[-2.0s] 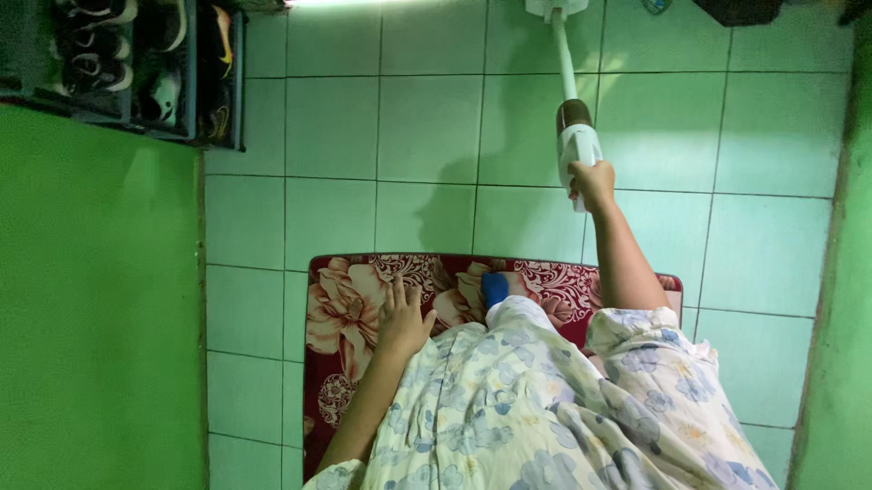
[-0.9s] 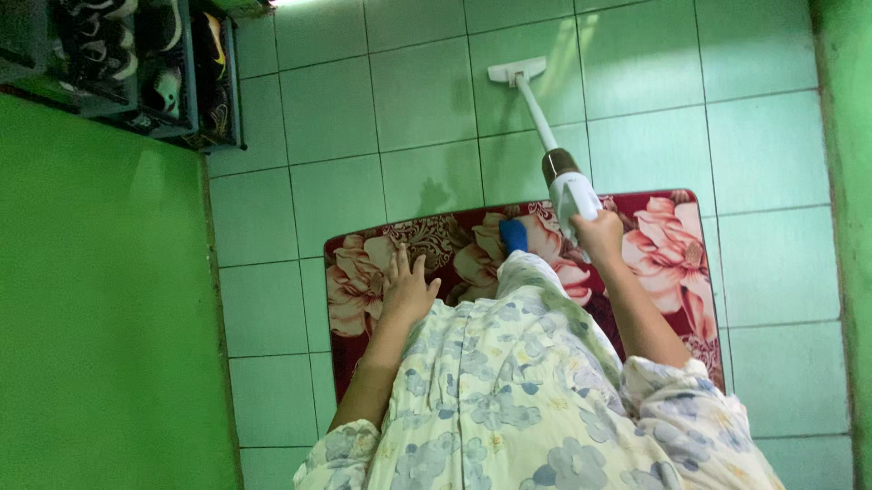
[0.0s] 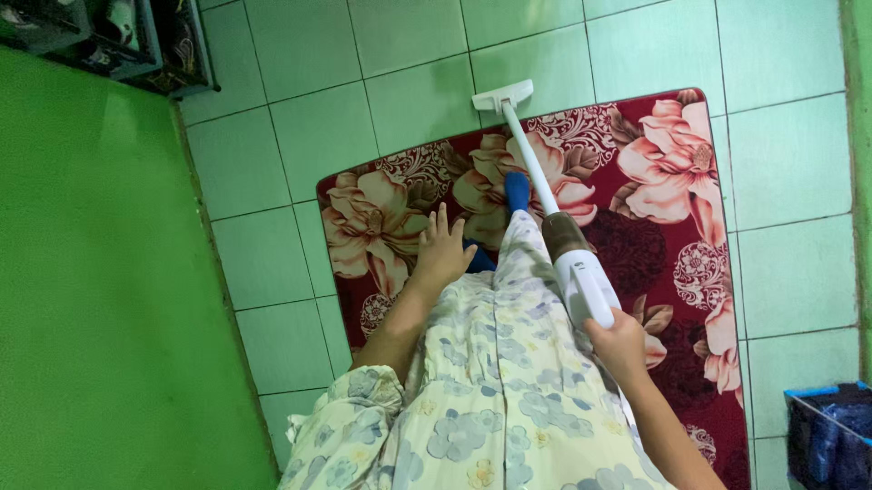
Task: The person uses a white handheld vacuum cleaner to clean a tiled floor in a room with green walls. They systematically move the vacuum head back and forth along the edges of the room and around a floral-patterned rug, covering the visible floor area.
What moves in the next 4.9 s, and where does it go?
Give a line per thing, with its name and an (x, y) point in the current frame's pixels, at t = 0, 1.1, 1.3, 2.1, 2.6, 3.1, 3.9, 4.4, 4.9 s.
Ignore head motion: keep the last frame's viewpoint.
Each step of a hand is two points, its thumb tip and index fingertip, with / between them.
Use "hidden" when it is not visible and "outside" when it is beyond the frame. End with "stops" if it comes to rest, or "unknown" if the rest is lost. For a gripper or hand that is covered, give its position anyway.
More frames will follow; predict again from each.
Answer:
white handheld stick vacuum cleaner: (560, 229) (545, 195) (540, 172) (511, 25) outside outside outside outside outside
left hand: (473, 247)/(458, 217) (461, 248)/(444, 220) (451, 237)/(434, 210) (421, 140)/(401, 115) (425, 115)/(404, 93) (426, 103)/(404, 84) (418, 103)/(395, 83) (417, 111)/(394, 93) (418, 122)/(392, 108)
right hand: (589, 321)/(593, 319) (569, 275)/(571, 273) (561, 249)/(565, 250) (526, 92)/(535, 102) (526, 63)/(532, 75) (527, 52)/(533, 65) (511, 5)/(518, 18) outside outside

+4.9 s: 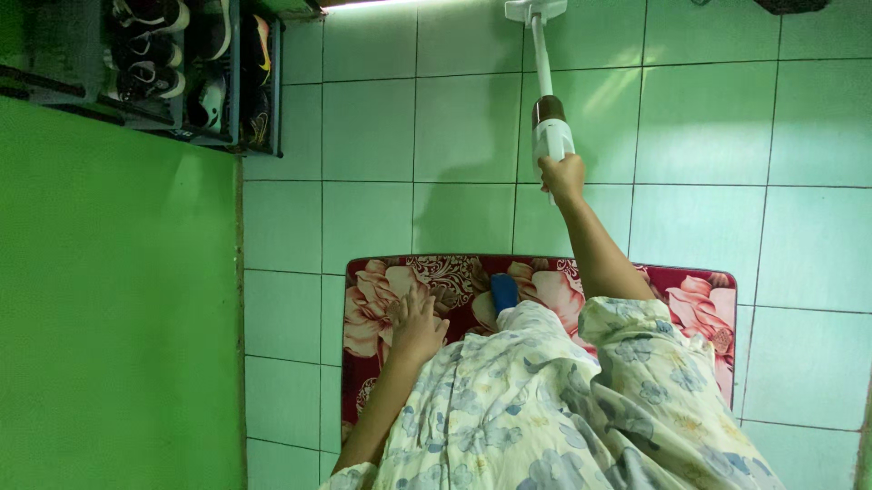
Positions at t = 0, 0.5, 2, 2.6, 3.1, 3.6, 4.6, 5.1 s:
white handheld stick vacuum cleaner: (548, 108) (548, 110) (480, 451) (467, 477) (460, 450) (447, 396) (442, 285) (444, 235)
left hand: (447, 321)/(427, 294) (443, 327)/(425, 300) (410, 453)/(404, 416) outside/(392, 467) outside/(378, 457) (349, 443)/(346, 407) (324, 346)/(322, 313) (343, 306)/(340, 275)
right hand: (542, 160)/(546, 168) (545, 162)/(548, 173) outside outside outside (443, 473)/(454, 469) (433, 352)/(450, 347) (434, 300)/(449, 299)

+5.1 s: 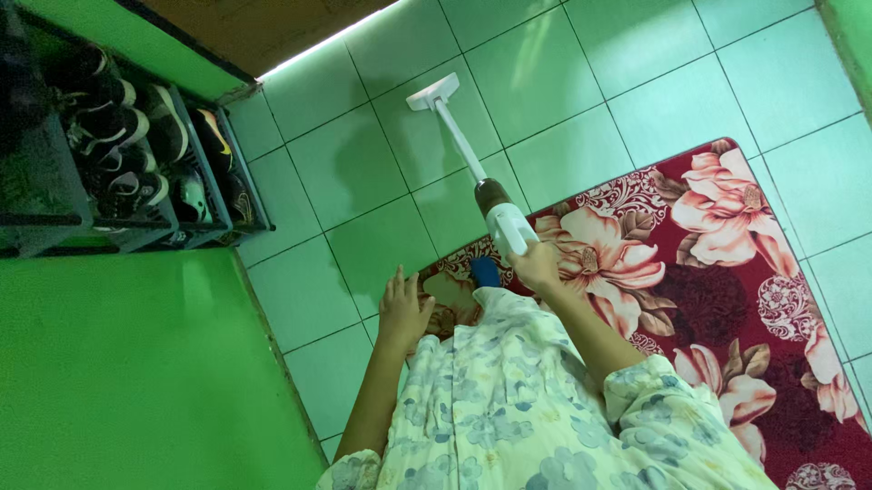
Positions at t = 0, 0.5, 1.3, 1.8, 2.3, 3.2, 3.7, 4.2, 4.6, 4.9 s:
white handheld stick vacuum cleaner: (489, 192) (483, 174) (487, 175) (476, 174) (464, 148) (419, 77) (416, 82) (445, 169) (472, 264) (493, 324)
left hand: (432, 297)/(413, 271) (410, 267)/(384, 244) (429, 223)/(401, 192) (389, 281)/(303, 262) (430, 284)/(398, 250) (424, 279)/(395, 257) (421, 286)/(392, 266) (414, 325)/(385, 299) (416, 382)/(387, 352) (428, 396)/(401, 364)
right hand: (510, 255)/(520, 251) (507, 236)/(517, 231) (511, 236)/(523, 230) (503, 236)/(514, 230) (495, 206)/(506, 203) (441, 128)/(451, 132) (437, 133)/(448, 137) (467, 221)/(479, 220) (494, 319)/(507, 314) (521, 392)/(533, 383)

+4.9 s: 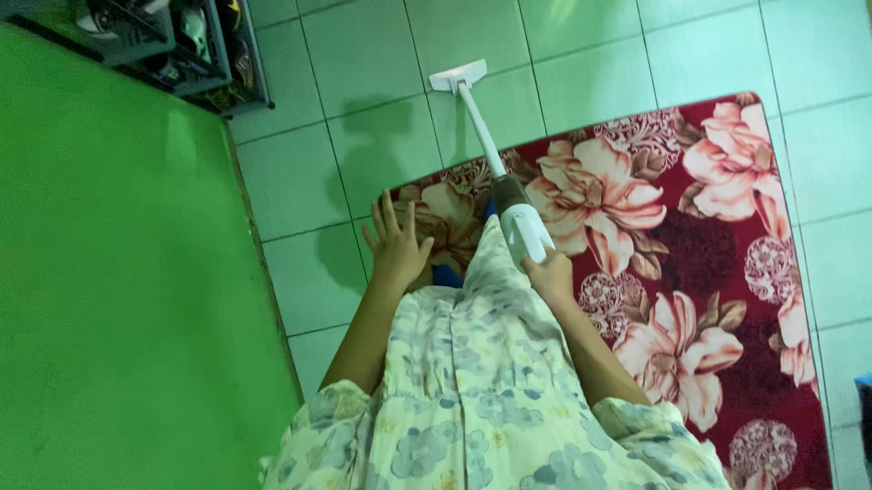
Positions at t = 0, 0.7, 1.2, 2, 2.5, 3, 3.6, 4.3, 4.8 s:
white handheld stick vacuum cleaner: (507, 189) (527, 270) (515, 249) (460, 133) (423, 66) (382, 0) outside (370, 11) (401, 121)
left hand: (431, 242)/(409, 204) (445, 241)/(425, 201) (437, 238)/(417, 198) (392, 155)/(376, 112) (352, 122)/(337, 79) (299, 90)/(288, 49) (272, 87)/(263, 50) (268, 104)/(261, 66) (317, 170)/(306, 131)
right hand: (525, 260)/(537, 257) (554, 361)/(563, 349) (544, 334)/(550, 324) (479, 206)/(492, 205) (435, 131)/(451, 131) (391, 61)/(403, 69) (371, 15)/(384, 23) (379, 70)/(393, 78) (416, 186)/(427, 186)

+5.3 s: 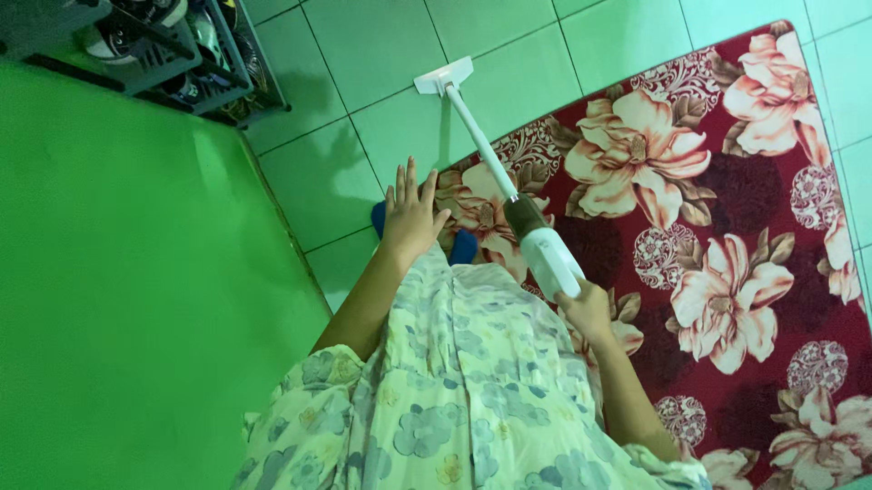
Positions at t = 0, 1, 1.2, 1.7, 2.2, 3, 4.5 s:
white handheld stick vacuum cleaner: (523, 212) (555, 276) (545, 266) (526, 220) (485, 152) (395, 16) outside
left hand: (448, 211)/(432, 169) (468, 225)/(458, 179) (462, 227)/(451, 182) (443, 227)/(426, 183) (428, 215)/(409, 173) (375, 150)/(354, 105) (318, 142)/(299, 100)
right hand: (558, 294)/(563, 279) (603, 373)/(608, 366) (587, 357)/(592, 348) (568, 301)/(579, 284) (524, 218)/(538, 203) (423, 81)/(439, 73) (374, 20)/(392, 18)

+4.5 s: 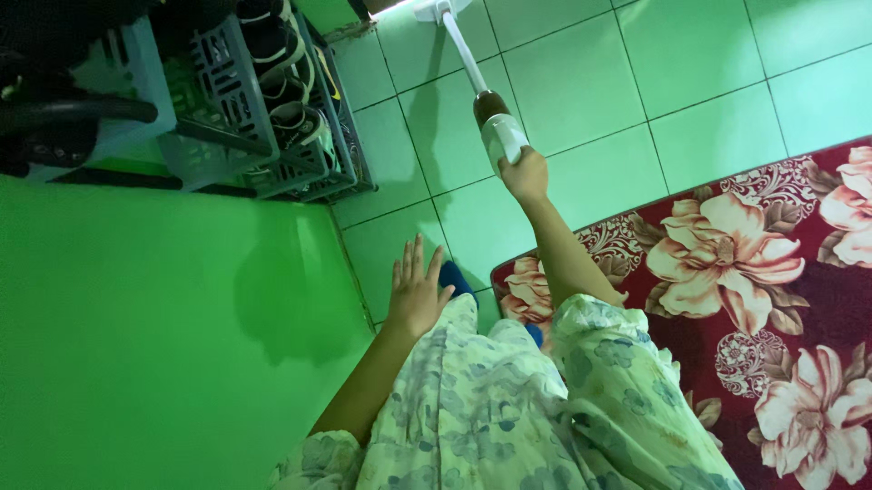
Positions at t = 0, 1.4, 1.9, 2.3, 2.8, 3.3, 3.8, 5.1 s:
white handheld stick vacuum cleaner: (489, 105) (585, 420) (579, 472) (581, 483) (569, 466) (539, 408) (519, 338) (452, 177)
left hand: (452, 287)/(437, 245) (521, 437)/(509, 397) (505, 484)/(494, 445) outside/(501, 464) outside/(484, 472) (474, 481)/(455, 444) (473, 431)/(454, 392) (434, 338)/(416, 299)
right hand: (503, 160)/(518, 156) outside/(633, 489) outside outside outside (569, 480)/(583, 460) (548, 407)/(562, 393) (474, 233)/(488, 223)

